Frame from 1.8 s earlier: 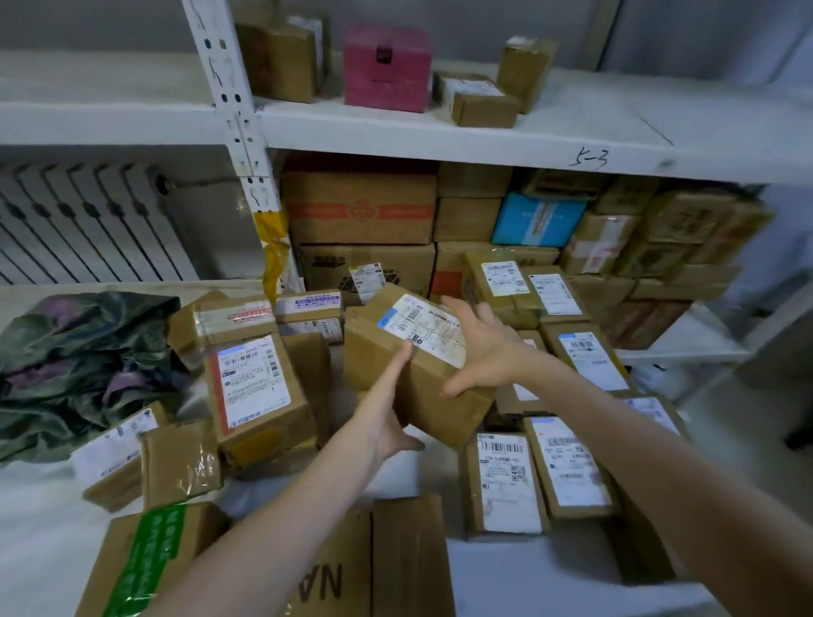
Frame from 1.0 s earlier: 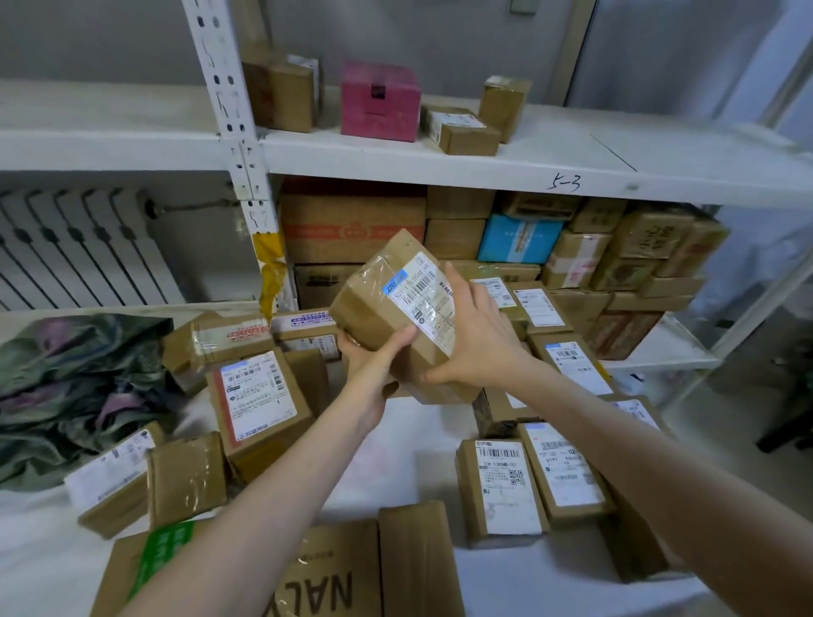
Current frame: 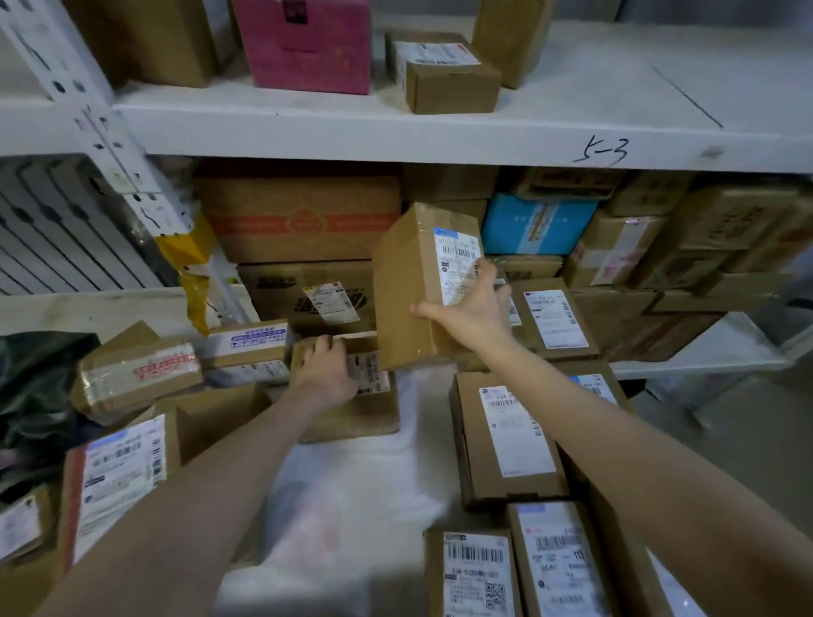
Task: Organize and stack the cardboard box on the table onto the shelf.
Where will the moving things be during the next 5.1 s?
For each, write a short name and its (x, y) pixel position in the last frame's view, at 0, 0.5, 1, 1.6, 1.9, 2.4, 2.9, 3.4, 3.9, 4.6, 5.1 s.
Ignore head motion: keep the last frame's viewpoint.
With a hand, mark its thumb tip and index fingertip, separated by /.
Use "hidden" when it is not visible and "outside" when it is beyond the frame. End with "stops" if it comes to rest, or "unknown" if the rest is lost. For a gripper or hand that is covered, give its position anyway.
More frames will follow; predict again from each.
taped brown box with blue-cornered label: (428, 285) (449, 272) (437, 295) (420, 306) (431, 303) (431, 315) (436, 316) (446, 316) (426, 326) stops
squarish brown box with white label: (346, 385) (357, 409) (370, 459) (340, 329) (346, 324) (355, 329) (356, 332) (358, 336) (362, 324) (349, 341) (349, 341)
box with red-edged label and yellow tape: (121, 490) (121, 490) (121, 490) (121, 490) (121, 490) (121, 490) (121, 490) (121, 490) (121, 490) (183, 473) (134, 507)
large brown box with orange-cornered label: (216, 420) (216, 420) (216, 420) (216, 420) (216, 420) (216, 420) (216, 420) (216, 420) (216, 420) (257, 446) (220, 477)
left hand: (354, 384)/(342, 337) (379, 395)/(345, 356) (387, 426)/(343, 393) (329, 279)/(292, 286) (340, 306)/(311, 286) (367, 375)/(374, 339) (367, 383)/(358, 352) (349, 383)/(345, 357) (283, 382)/(279, 353) (237, 450)/(117, 405) (183, 489)/(101, 438)
right hand: (411, 306)/(480, 259) (438, 296)/(496, 261) (397, 323)/(462, 277) (386, 321)/(446, 281) (395, 310)/(456, 279) (417, 367)/(417, 311) (420, 367)/(436, 307) (418, 371)/(401, 328) (330, 361)/(316, 340) (243, 444)/(265, 459) (220, 465)/(247, 472)

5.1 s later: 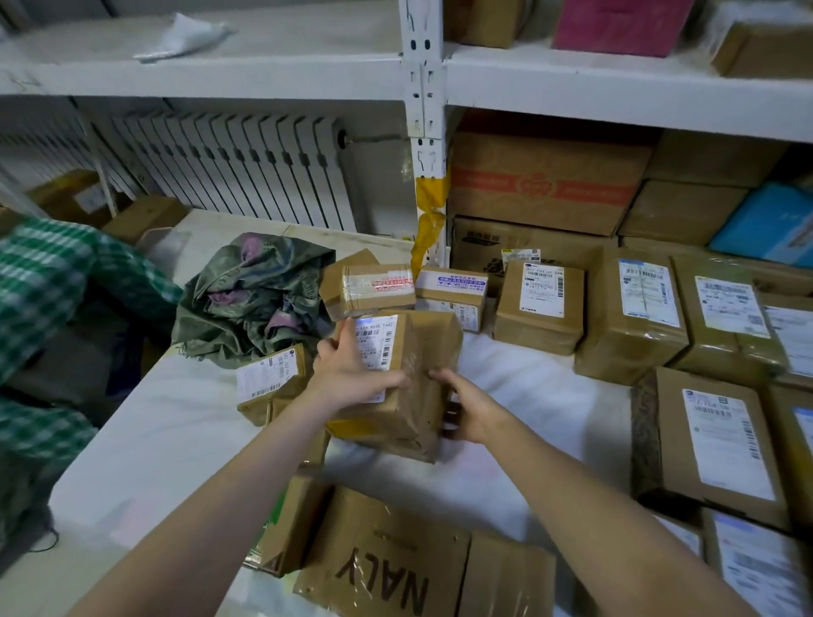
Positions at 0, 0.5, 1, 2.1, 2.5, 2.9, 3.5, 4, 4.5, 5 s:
box with red-edged label and yellow tape: (371, 375) (390, 385) (417, 347) stops
large brown box with orange-cornered label: (426, 379) (514, 335) (589, 346) (581, 374) (583, 361) (566, 416) (587, 413) (596, 392) (608, 389) (603, 421)
left hand: (408, 374)/(354, 318) (424, 368)/(366, 342) (502, 310)/(515, 342) (527, 348)/(503, 347) (550, 385)/(524, 357) (538, 430)/(609, 305) (576, 395)/(554, 413) (570, 386)/(574, 396) (569, 391)/(570, 373) (562, 418)/(566, 401)
right hand: (423, 371)/(432, 387) (543, 332)/(573, 326) (660, 357)/(604, 374) (638, 372)/(654, 359) (631, 398)/(682, 368) (610, 473)/(597, 321) (601, 398)/(609, 421) (623, 377)/(628, 388) (642, 397)/(636, 392) (623, 432)/(638, 395)

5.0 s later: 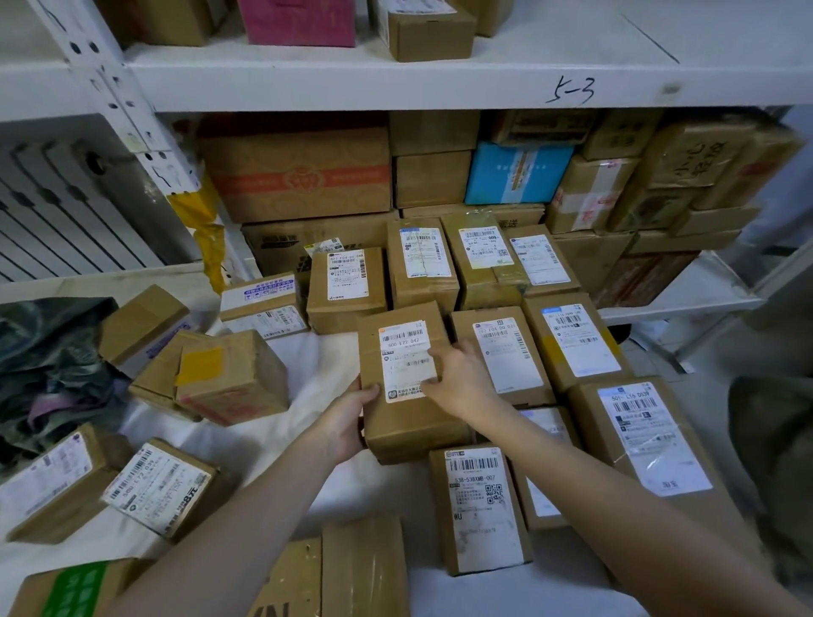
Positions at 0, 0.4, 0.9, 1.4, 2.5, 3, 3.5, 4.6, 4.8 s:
box with red-edged label and yellow tape: (231, 378) (231, 378) (248, 380) (290, 357) (274, 376) (344, 362) (366, 378) stops
large brown box with orange-cornered label: (409, 378) (422, 378) stops
small box with purple-printed tape and blue-marked label: (263, 305) (263, 305) (263, 305) (263, 305) (263, 305) (263, 305) (277, 302) (279, 303) (282, 308)
left hand: (380, 389)/(383, 372) (398, 386)/(388, 372) (272, 386)/(236, 312) (287, 390)/(274, 320) (235, 393)/(230, 410) (316, 361)/(322, 379) (276, 337)/(273, 332) (257, 289)/(263, 306) (258, 292)/(268, 310)
right hand: (424, 381)/(429, 345) (420, 397)/(425, 358) (417, 393)/(412, 365) (361, 363)/(375, 354) (350, 340)/(355, 324) (349, 317)/(338, 304) (309, 313)/(295, 276) (298, 266)/(299, 253) (313, 265)/(322, 247)

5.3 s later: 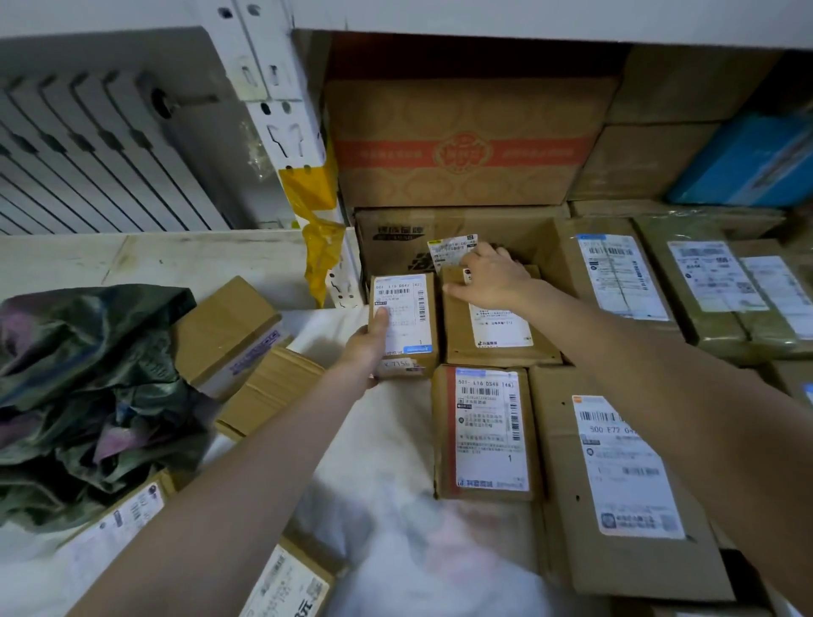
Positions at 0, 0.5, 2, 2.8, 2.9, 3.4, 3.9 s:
small flat box with red-printed tape: (269, 394) (271, 398) (334, 374) (313, 350) (307, 355) (334, 327) (327, 335)
left hand: (380, 301)/(391, 330) (360, 342)/(334, 314) (295, 429)/(306, 412) (292, 382)/(300, 376) (285, 370)/(291, 372) (323, 336)/(326, 339) (264, 356)/(207, 297)
right hand: (443, 285)/(461, 260) (409, 354)/(402, 329) (342, 398)/(383, 348) (330, 354)/(337, 353) (346, 359)/(354, 343) (382, 369)/(370, 352) (362, 403)/(336, 355)

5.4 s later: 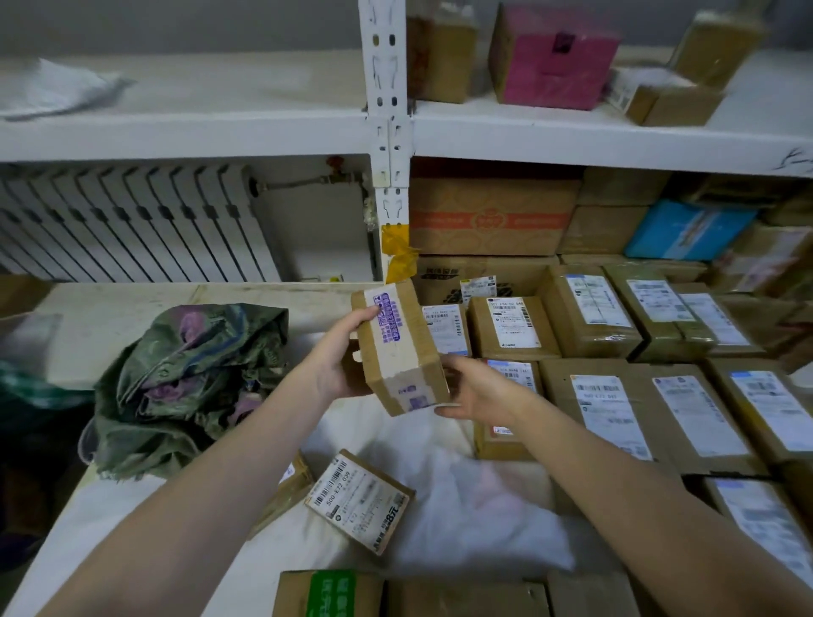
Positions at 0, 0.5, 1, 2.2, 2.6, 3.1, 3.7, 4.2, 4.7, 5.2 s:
brown box with purple-printed white tape: (399, 347) (488, 361) (473, 394) (460, 403) (451, 395) stops
small glossy taped box with bold-print label: (360, 501) (360, 501) (360, 501) (360, 501) (360, 501) (382, 497) (443, 439) (420, 471) (364, 400) (395, 397)
left hand: (388, 312)/(391, 333) (463, 342)/(468, 363) (490, 427)/(474, 412) (446, 399)/(418, 386) (376, 533)/(396, 429) (359, 520)/(388, 453) (446, 460)/(370, 409) (425, 485)/(418, 470) (368, 405)/(365, 411) (403, 401)/(385, 405)
right hand: (432, 357)/(421, 366) (505, 366)/(493, 377) (516, 426)/(505, 397) (487, 433)/(475, 416) (478, 435)/(461, 408) (466, 473)/(449, 449) (445, 486)/(486, 420) (437, 494)/(434, 475) (406, 418)/(409, 398) (425, 442)/(404, 410)

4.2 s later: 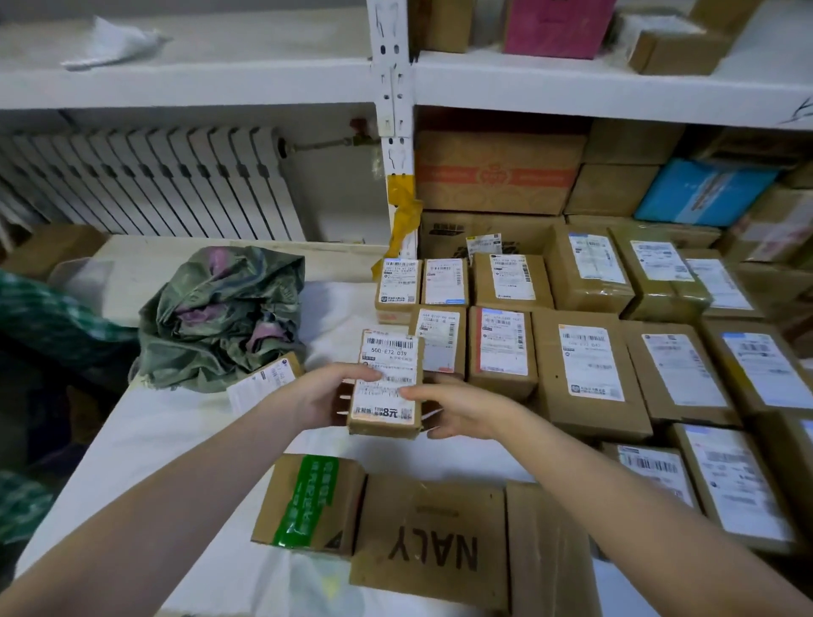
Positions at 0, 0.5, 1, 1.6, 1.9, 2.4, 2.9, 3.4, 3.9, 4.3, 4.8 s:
small brown box with wide white label: (264, 385) (264, 385) (264, 385) (285, 391) (289, 391) (330, 368) (342, 393) (357, 395) (343, 404) (350, 398) (350, 398)
small glossy taped box with bold-print label: (386, 380) (350, 327) (381, 332) (371, 330) stops
brown box printed NALY: (431, 541) (431, 541) (431, 541) (431, 541) (431, 541) (431, 541) (431, 541) (431, 541) (411, 535) (411, 486) (467, 420)
left hand: (384, 386)/(386, 382) (353, 331)/(354, 340) (389, 337)/(377, 343) (294, 406)/(287, 338) (292, 412)/(292, 344) (341, 372)/(317, 321) (338, 389)/(345, 396) (353, 388)/(354, 393) (343, 388)/(341, 371) (356, 372)/(356, 362) (401, 416)/(413, 428)
right hand: (394, 395)/(400, 389) (385, 345)/(392, 332) (402, 369)/(388, 342) (386, 374)/(382, 344) (378, 379)/(376, 368) (337, 355)/(365, 359) (347, 381)/(363, 376) (324, 444)/(328, 421) (401, 552)/(385, 446) (417, 543)/(388, 423) (522, 414)/(474, 417)

